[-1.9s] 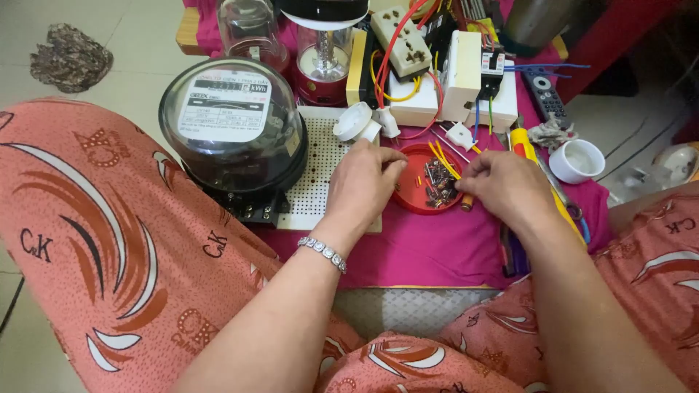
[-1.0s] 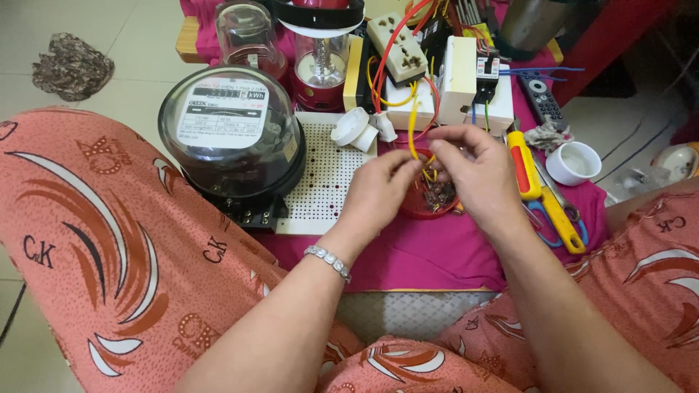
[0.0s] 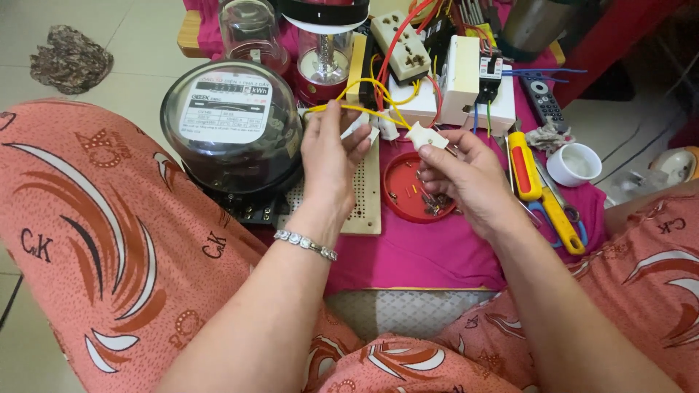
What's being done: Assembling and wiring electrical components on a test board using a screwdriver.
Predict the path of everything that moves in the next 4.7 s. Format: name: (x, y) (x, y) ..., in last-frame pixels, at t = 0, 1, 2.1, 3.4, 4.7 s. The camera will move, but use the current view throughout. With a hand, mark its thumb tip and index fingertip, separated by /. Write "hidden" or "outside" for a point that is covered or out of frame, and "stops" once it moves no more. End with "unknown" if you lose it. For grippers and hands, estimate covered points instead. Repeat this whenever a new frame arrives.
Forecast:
yellow wire pair with metal pins: (360, 107) (399, 96) (314, 163) (299, 164) (297, 164)
white plug body: (426, 138) (452, 138) (413, 149) (379, 139) (373, 133)
long red-handled screwdriver: (497, 188) (495, 184) (492, 182) (465, 219) (453, 218)
left hand: (331, 103)/(342, 109) (378, 105)/(377, 102) (413, 162)/(408, 145) (375, 155)/(372, 145) (370, 151)/(367, 137)
right hand: (423, 149)/(432, 140) (473, 120)/(452, 148) (454, 138)/(451, 157) (470, 223)/(450, 198) (461, 216)/(433, 196)

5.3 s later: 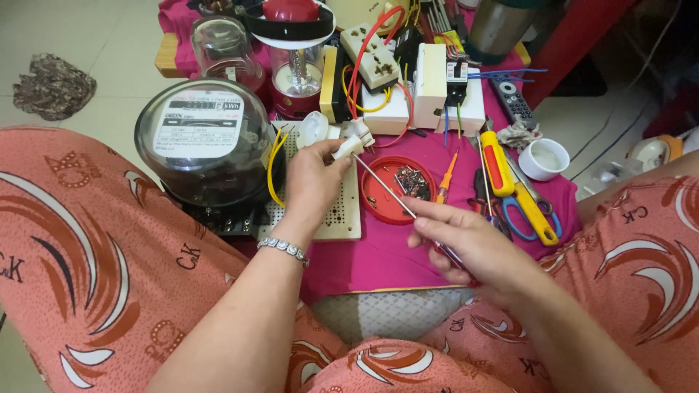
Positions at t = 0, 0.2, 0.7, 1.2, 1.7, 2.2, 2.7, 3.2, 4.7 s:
yellow wire pair with metal pins: (272, 172) (272, 171) (272, 170) (323, 177) (333, 183) (336, 186) (330, 185) (324, 180) (339, 210)
white plug body: (349, 146) (350, 149) (350, 153) (366, 148) (376, 154) (378, 157) (377, 160) (377, 160) (382, 169)
long red-handled screwdriver: (421, 221) (422, 223) (422, 218) (434, 227) (442, 233) (442, 230) (441, 229) (438, 233) (446, 254)
left hand: (346, 163)/(342, 145) (351, 165)/(347, 148) (350, 167)/(347, 154) (364, 160)/(366, 147) (370, 165)/(374, 153) (370, 171)/(377, 156) (374, 167)/(375, 157) (371, 174)/(373, 161) (363, 170)/(380, 162)
right hand: (419, 225)/(405, 198) (421, 227)/(410, 201) (420, 234)/(399, 202) (424, 218)/(416, 215) (428, 211)/(417, 221) (425, 208)/(421, 210) (414, 204)/(417, 199) (407, 206)/(408, 199) (407, 212)/(406, 207)

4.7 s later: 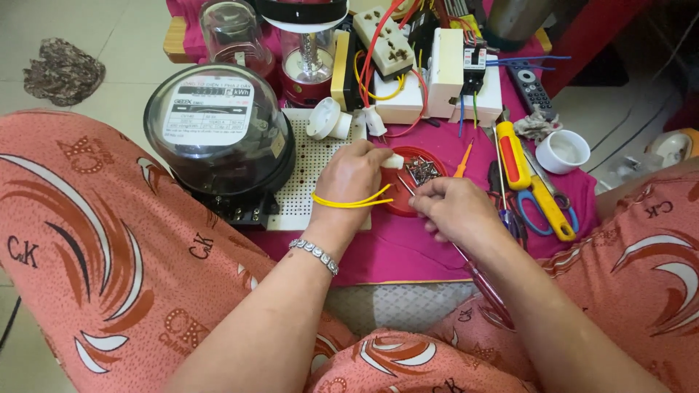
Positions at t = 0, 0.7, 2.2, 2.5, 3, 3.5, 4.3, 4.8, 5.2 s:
yellow wire pair with metal pins: (347, 203) (324, 168) (303, 192) (301, 191) (365, 205) (323, 171) (296, 189) (349, 212) (361, 223)
white plug body: (392, 162) (378, 146) (384, 146) (383, 143) (383, 137) (399, 147) (367, 137) (361, 139) (362, 145)
white plug cover half: hidden hidden hidden hidden hidden (401, 140) (472, 152) (463, 148) (463, 148)
long red-handled screwdriver: (457, 249) (452, 247) (471, 218) (463, 215) (427, 207) stops
small orange tester screwdriver: (463, 163) (463, 163) (463, 163) (463, 163) (463, 163) (463, 163) (463, 163) (458, 178) (474, 164)
left hand: (373, 163)/(390, 155) (371, 157)/(368, 143) (386, 160)/(375, 156) (386, 158)/(375, 153) (379, 158)/(370, 143) (395, 172)/(399, 144) (374, 140)/(373, 144) (365, 143)/(368, 146) (366, 151)/(359, 144)
right hand: (417, 206)/(416, 201) (421, 188)/(415, 189) (461, 175)/(455, 169) (468, 171)/(460, 159) (444, 148)/(437, 142) (399, 145)/(409, 135) (483, 151)/(484, 148) (475, 174)/(483, 155) (494, 188)/(495, 198)

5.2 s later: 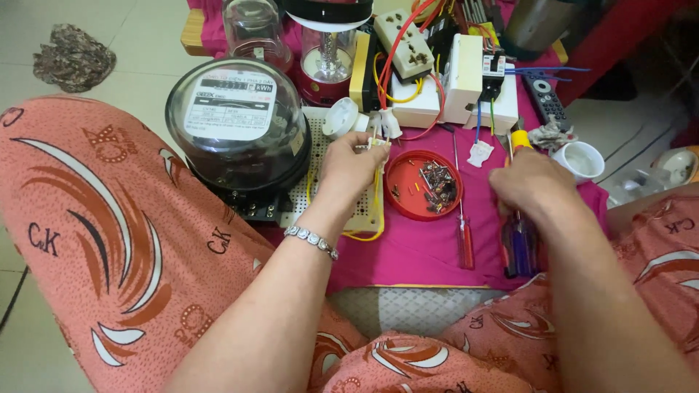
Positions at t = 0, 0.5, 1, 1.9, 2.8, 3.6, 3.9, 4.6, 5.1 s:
yellow wire pair with metal pins: (374, 224) (400, 226) (399, 226) (397, 225) (398, 222) (402, 220) (403, 220) (412, 225) (407, 208)
white plug body: (378, 145) (388, 163) (386, 161) (381, 164) (383, 163) (389, 163) (393, 160) (400, 164) (442, 144)
small orange tester screwdriver: (506, 169) (415, 186) (419, 195) (412, 193) (427, 185) (431, 192) (433, 190) (429, 178) (465, 178)
left hand: (382, 152)/(374, 144) (392, 140)/(386, 140) (385, 138)/(385, 145) (378, 146)/(382, 158) (383, 147)/(381, 147) (388, 135)/(390, 131) (390, 131)/(395, 128) (400, 138)/(403, 132) (379, 127)/(386, 123)
right hand: (508, 195)/(509, 205) (421, 186)/(406, 161) (416, 195)/(397, 171) (409, 195)/(384, 163) (432, 184)/(416, 167) (396, 178)/(400, 184) (408, 162)/(406, 177) (410, 167)/(410, 185) (450, 153)/(447, 157)

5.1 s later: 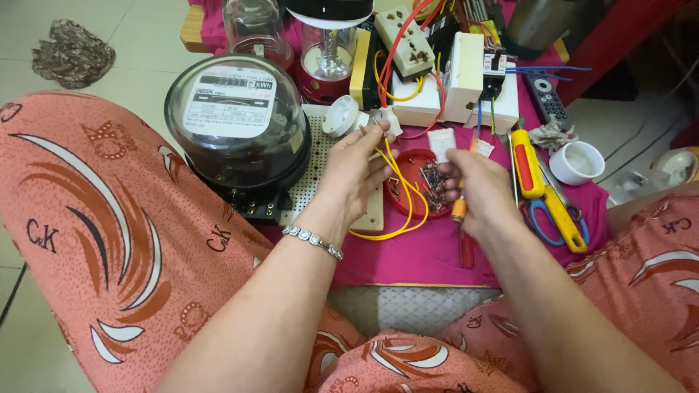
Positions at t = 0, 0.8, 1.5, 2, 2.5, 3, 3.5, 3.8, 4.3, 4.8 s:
yellow wire pair with metal pins: (406, 207) (373, 206) (370, 202) (374, 201) (360, 203) (358, 202) (358, 205) (358, 208) (371, 230) (372, 232)
white plug body: (441, 143) (505, 153) stops
long red-handled screwdriver: (464, 224) (464, 224) (464, 224) (494, 201) (494, 196) (488, 193) (485, 191) (492, 189) (474, 166) (501, 164)
small orange tester screwdriver: (465, 177) (469, 171) (478, 186) (493, 170) stops
left hand: (379, 126)/(386, 122) (370, 130)/(369, 135) (372, 128)/(369, 123) (369, 123)/(371, 122) (363, 127)/(373, 130) (375, 135)/(373, 121) (387, 142)/(379, 124) (386, 137)/(388, 122) (426, 162)/(429, 142) (427, 163)/(431, 147)
right hand: (449, 152)/(447, 157) (458, 166)/(474, 141) (478, 193)/(482, 187) (485, 196)/(489, 199) (473, 204)/(459, 184) (465, 199)/(451, 182) (463, 195)/(452, 182) (456, 190)/(449, 184) (433, 168)/(437, 152) (471, 148)/(468, 159)

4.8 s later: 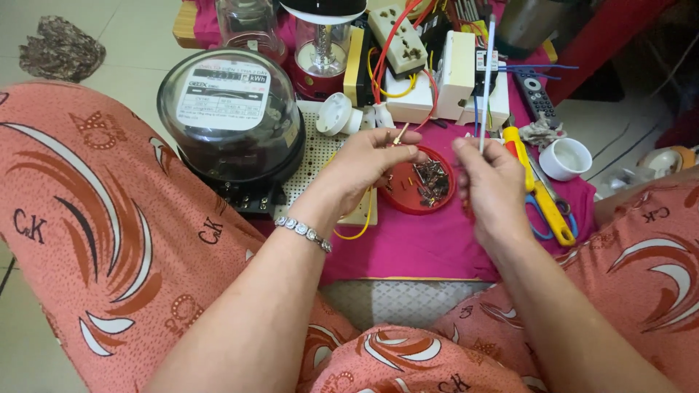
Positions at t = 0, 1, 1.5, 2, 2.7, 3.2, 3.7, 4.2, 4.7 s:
yellow wire pair with metal pins: (362, 222) (348, 211) (349, 195) (344, 190) (342, 197) stops
long red-handled screwdriver: (482, 144) (515, 151) (505, 148) (453, 180) (454, 192) (453, 193) (454, 191) (455, 194) (452, 197)
left hand: (416, 153)/(420, 138) (374, 140)/(375, 131) (374, 133)/(371, 133) (357, 116)/(362, 122) (363, 120)/(363, 127) stops
right hand: (460, 139)/(457, 149) (489, 151)/(490, 151) (477, 146)/(478, 151) (450, 192)/(444, 169) (457, 202)/(446, 185) (457, 201)/(440, 191) (461, 192)/(443, 194) (455, 193)/(430, 202) (453, 191)/(426, 212)

